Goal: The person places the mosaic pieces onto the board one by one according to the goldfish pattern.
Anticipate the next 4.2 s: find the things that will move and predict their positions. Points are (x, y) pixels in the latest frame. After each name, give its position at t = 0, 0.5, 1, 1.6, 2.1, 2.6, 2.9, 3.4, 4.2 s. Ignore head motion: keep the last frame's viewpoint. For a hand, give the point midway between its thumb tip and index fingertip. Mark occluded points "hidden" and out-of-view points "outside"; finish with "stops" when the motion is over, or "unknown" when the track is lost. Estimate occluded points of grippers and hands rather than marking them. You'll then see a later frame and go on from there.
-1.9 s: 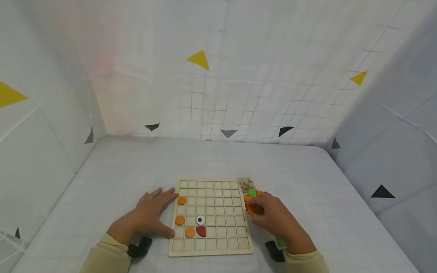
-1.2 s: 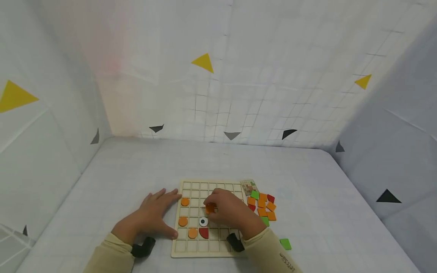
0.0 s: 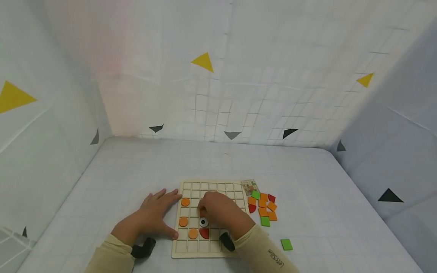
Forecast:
right hand: (205, 215) (210, 216) (256, 200) (254, 210) (256, 216) stops

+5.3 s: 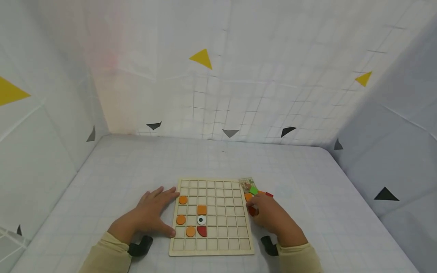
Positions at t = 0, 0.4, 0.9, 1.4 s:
red quarter-circle tile: (253, 211) (251, 212) (251, 213) (233, 205)
right hand: (256, 213) (255, 216) (257, 219) (236, 210)

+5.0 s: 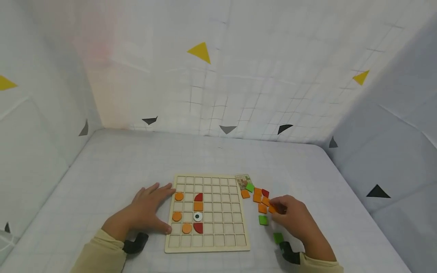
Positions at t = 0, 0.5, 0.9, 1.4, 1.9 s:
orange square tile: (273, 209) (235, 204) (212, 204) (207, 206) (208, 206)
right hand: (274, 210) (238, 207) (215, 206) (209, 209) (216, 202)

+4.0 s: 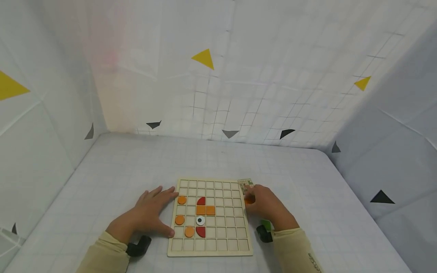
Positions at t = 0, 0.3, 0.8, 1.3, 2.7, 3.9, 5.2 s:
orange square tile: (250, 199) (253, 199) (233, 203) (221, 209) stops
orange square tile: hidden hidden (261, 196) (261, 196) (261, 196) (261, 193) (214, 218)
right hand: (251, 204) (252, 203) (234, 208) (221, 213) (263, 190) (263, 195) (214, 221)

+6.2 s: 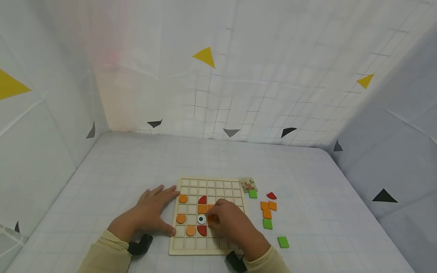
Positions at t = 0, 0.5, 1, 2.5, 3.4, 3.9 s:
orange square tile: (267, 214) (267, 214) hidden (263, 212) (232, 214) (214, 230)
right hand: (212, 222) (217, 218) (251, 196) (268, 214) (233, 214) (214, 234)

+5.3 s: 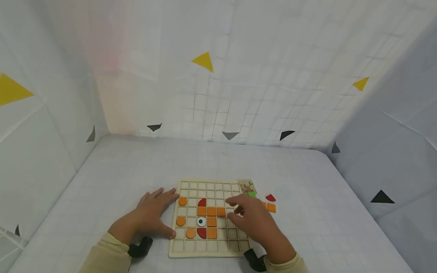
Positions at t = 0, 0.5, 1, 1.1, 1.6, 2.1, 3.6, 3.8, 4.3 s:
orange square tile: (272, 208) (272, 208) (272, 207) (272, 207) (272, 207) (260, 207) (222, 232) stops
right hand: (230, 209) (277, 197) (275, 209) (274, 209) (275, 210) (259, 207) (222, 237) (221, 236) (252, 195)

